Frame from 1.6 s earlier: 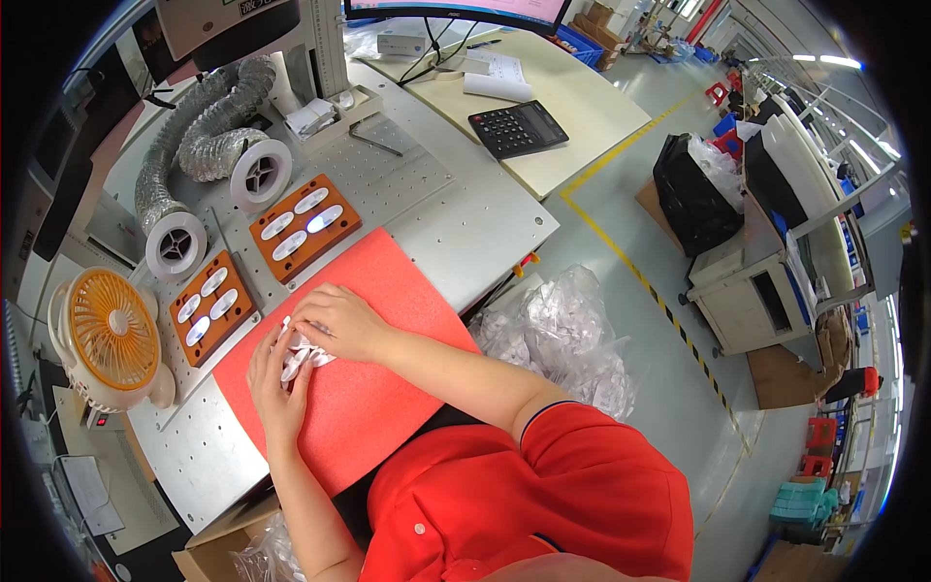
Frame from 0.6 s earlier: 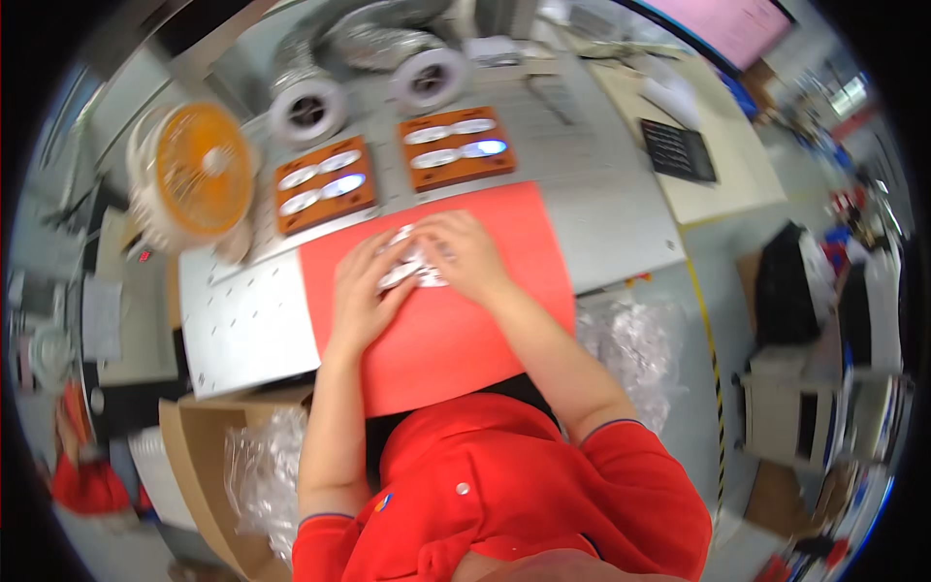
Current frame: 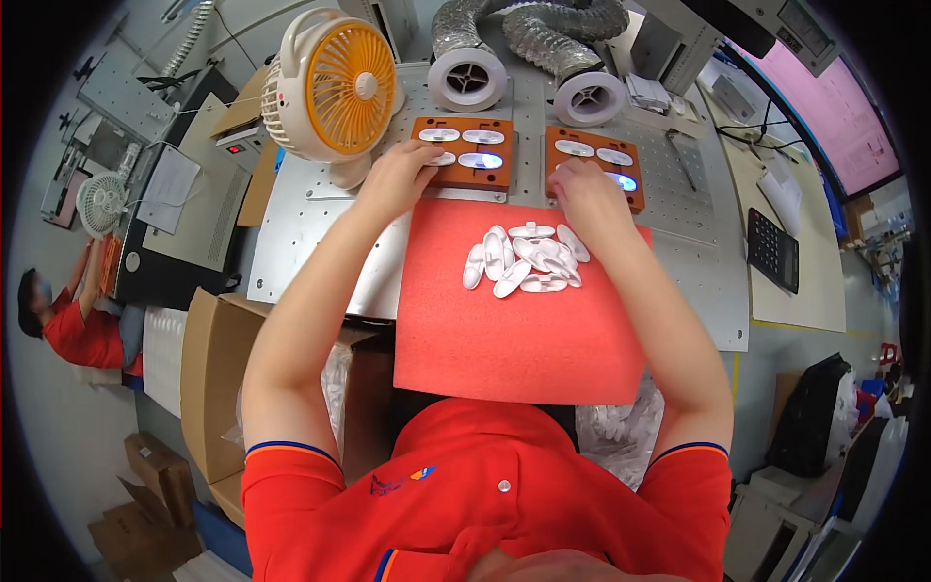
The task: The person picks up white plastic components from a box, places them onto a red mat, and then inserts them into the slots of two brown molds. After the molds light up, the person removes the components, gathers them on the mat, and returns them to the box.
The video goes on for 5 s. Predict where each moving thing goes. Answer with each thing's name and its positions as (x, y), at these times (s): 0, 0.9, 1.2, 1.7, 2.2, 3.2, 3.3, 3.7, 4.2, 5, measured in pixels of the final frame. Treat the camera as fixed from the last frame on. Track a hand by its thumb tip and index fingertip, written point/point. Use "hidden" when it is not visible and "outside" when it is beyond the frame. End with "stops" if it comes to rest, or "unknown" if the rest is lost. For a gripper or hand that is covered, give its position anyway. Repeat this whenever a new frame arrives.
stack of white plastic components: (461, 147) (442, 132) (445, 134) (472, 123) (487, 155) (674, 405) (630, 410) hidden hidden hidden
stack of white plastic components: (595, 164) (551, 161) (548, 169) (598, 147) (613, 175) (656, 412) (626, 418) hidden hidden hidden
left hand: (433, 168)/(443, 154) (433, 140)/(437, 126) (437, 139)/(438, 127) (461, 135)/(466, 115) (470, 167)/(487, 145) (672, 425)/(699, 394) (655, 416)/(681, 390) (478, 277)/(489, 262) (476, 274)/(470, 243) (441, 161)/(448, 153)
right hand: (555, 187)/(554, 183) (565, 172)/(557, 154) (561, 183)/(555, 165) (607, 163)/(598, 144) (627, 184)/(615, 162) (665, 415)/(657, 395) (643, 415)/(631, 399) (665, 402)/(665, 400) (580, 281)/(559, 276) (499, 152)/(494, 144)

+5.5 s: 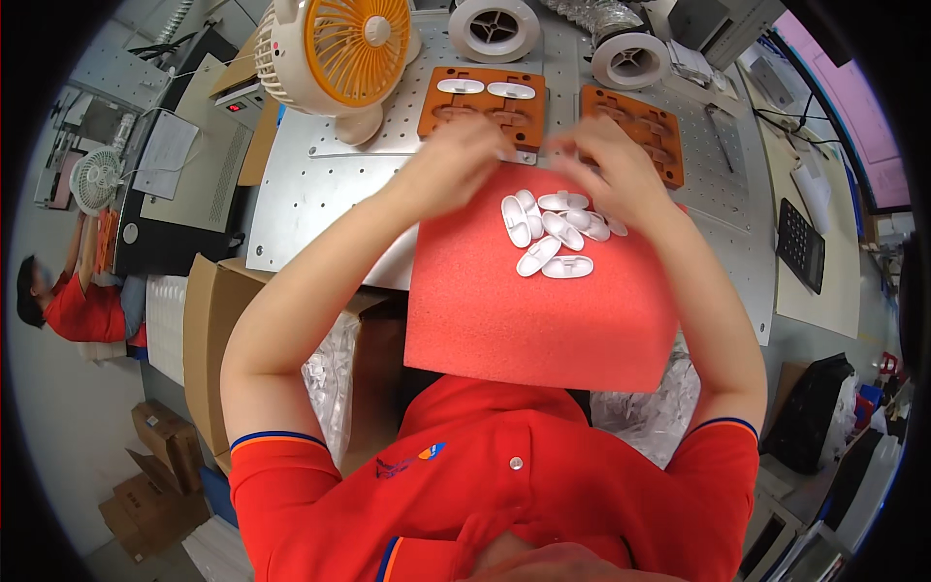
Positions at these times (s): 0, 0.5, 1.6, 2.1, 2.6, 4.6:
white oval plastic component: hidden (558, 132) (613, 112) stops
white oval plastic component: hidden (621, 223) (643, 120) (654, 125) stops
white oval plastic component: hidden hidden hidden (566, 204) (501, 119) (450, 114)
white oval plastic component: hidden hidden hidden (604, 197) (619, 158) (609, 140)
left hand: (485, 167)/(506, 160) (560, 150)/(553, 147) (607, 132)/(611, 122) (573, 185)/(548, 180) (495, 130)/(491, 127) (390, 281)/(410, 262)
right hand: (566, 169)/(560, 145) (620, 240)/(612, 223) (650, 136)/(647, 124) (610, 205)/(614, 192) (624, 169)/(622, 160) (533, 253)/(526, 239)

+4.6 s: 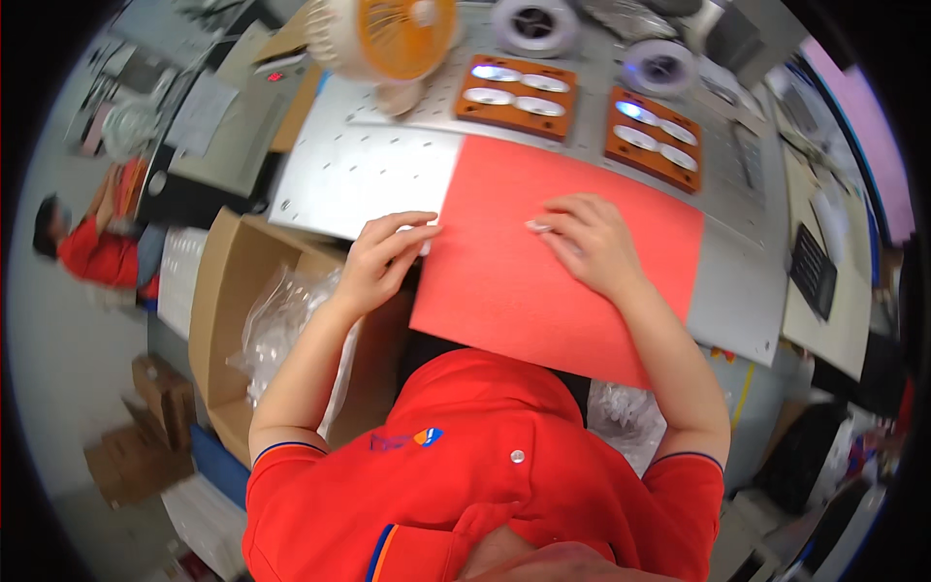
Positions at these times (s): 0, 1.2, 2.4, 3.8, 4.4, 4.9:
handful of white plastic components: hidden (353, 292) (302, 330) (415, 194) (582, 225) (574, 225)
left hand: (412, 243)/(434, 227) (370, 312)/(378, 281) (296, 332)/(290, 314) (428, 227)/(438, 194) (572, 265)/(596, 224) (573, 236)/(583, 198)
right hand: (551, 237)/(547, 222) (577, 214)/(569, 198) (572, 214)/(562, 198) (582, 216)/(573, 200) (594, 216)/(597, 175) (592, 203)/(590, 187)

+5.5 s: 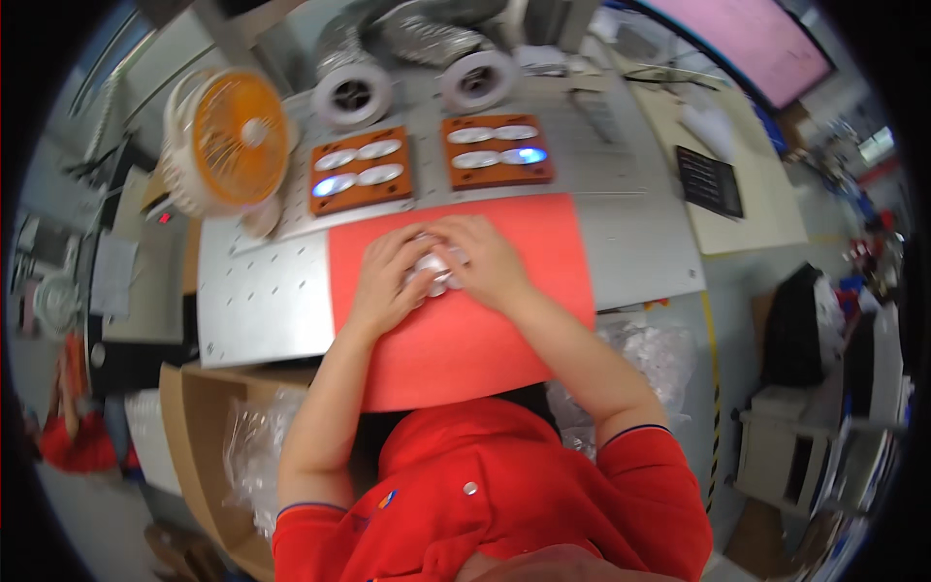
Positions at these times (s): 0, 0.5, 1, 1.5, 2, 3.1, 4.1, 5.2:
white oval plastic component: (471, 135) (471, 135) (471, 135) (471, 135) (471, 135) (467, 169) hidden hidden
white oval plastic component: (333, 185) (333, 185) (333, 185) (333, 185) (341, 185) (326, 163) hidden hidden
handful of white plastic components: (438, 268) (435, 267) (444, 267) (413, 282) (443, 263) stops
left hand: (432, 273)/(432, 242) (430, 274)/(432, 246) (436, 269)/(438, 244) (409, 263)/(421, 244) (337, 196)/(343, 188) (339, 170)/(331, 156) (477, 160)/(452, 144) (583, 442)/(602, 425)
right hand: (439, 251)/(435, 228) (435, 257)/(432, 240) (446, 250)/(440, 234) (423, 257)/(418, 242) (456, 204)/(452, 200) (486, 178)/(475, 164) (508, 135)/(508, 111) (594, 384)/(607, 375)

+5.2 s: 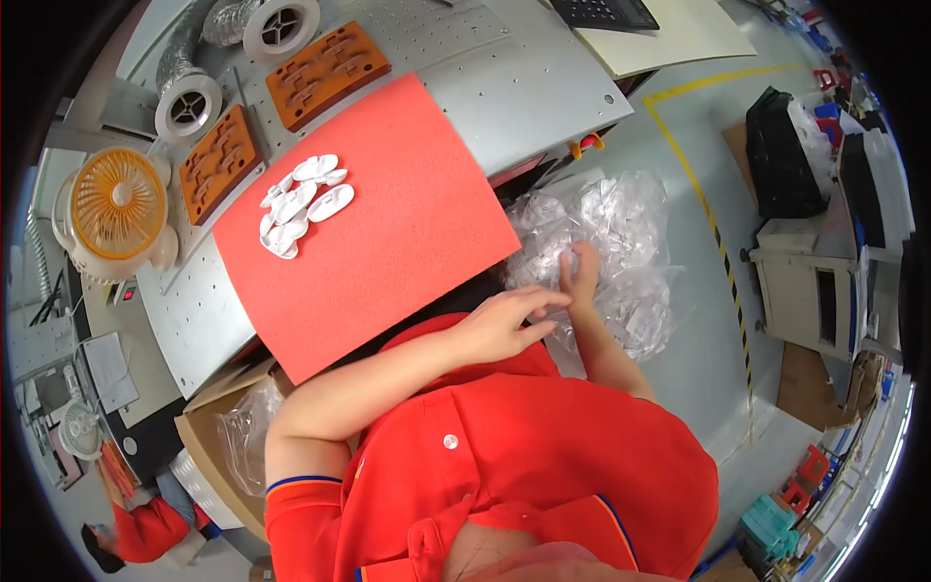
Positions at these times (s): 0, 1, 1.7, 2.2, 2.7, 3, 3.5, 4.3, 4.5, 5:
clear plastic bag of components: (599, 259) (597, 260) (591, 262) (594, 264) (545, 277) stops
white oval plastic component: hidden hidden hidden hidden hidden (320, 202) (333, 186) (354, 131) (345, 126) (311, 125)
white oval plastic component: hidden hidden hidden hidden hidden hidden hidden (262, 210) (270, 205) (280, 201)
left hand: (548, 327)/(566, 301) (533, 311)/(531, 281) (532, 243)/(528, 251) (529, 256)/(520, 253) (538, 301)/(538, 281) (315, 248)/(317, 234) (311, 196)/(307, 185) (231, 226)/(234, 217) (235, 246)/(244, 224) (242, 241)/(250, 222)
right hand: (566, 255)/(577, 240) (551, 281)/(550, 275) (632, 217)/(629, 216) (573, 215)/(569, 195) (594, 158)/(591, 143) (381, 198)/(355, 183) (358, 205)/(355, 191) (374, 130)/(368, 120) (361, 129)/(358, 119) (323, 130)/(326, 121)

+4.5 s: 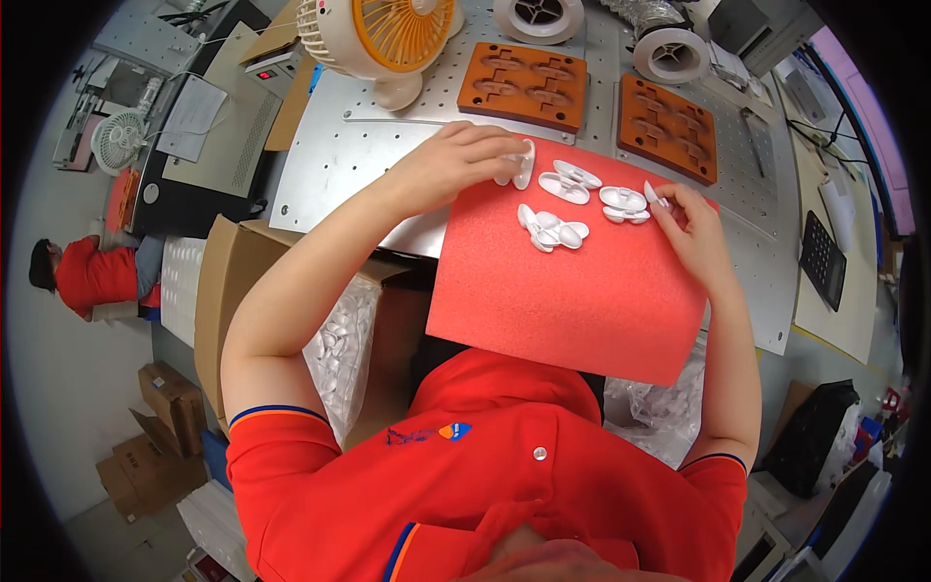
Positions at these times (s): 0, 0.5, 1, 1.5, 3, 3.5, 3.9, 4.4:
white oval plastic component: hidden (504, 180) (522, 66) (506, 62) stops
white oval plastic component: (655, 196) (638, 167) (545, 69) (556, 71) stops
white oval plastic component: (522, 163) (535, 172) (533, 176) (535, 174) (655, 104) stops
white oval plastic component: (577, 173) (577, 173) (577, 173) (582, 163) (696, 123) stops
white oval plastic component: (563, 188) (563, 188) (563, 188) (563, 188) (570, 185) (517, 130) (505, 82) (498, 86)
white oval plastic component: hidden hidden hidden hidden (637, 204) (662, 193) (648, 120) (653, 130)
left hand: (480, 169)/(512, 166) (496, 175)/(520, 171) (502, 77)/(517, 67) (522, 181)/(531, 177) (547, 192)/(559, 189) (513, 142)/(510, 134) (488, 104)/(508, 92) (548, 200)/(561, 182)
right hand: (657, 207)/(658, 196) (640, 180)/(641, 172) (553, 83)/(551, 69) (579, 169)/(579, 159) (623, 202)/(629, 191) (664, 202)/(661, 184) (655, 137)/(651, 122) (654, 191)/(643, 168)

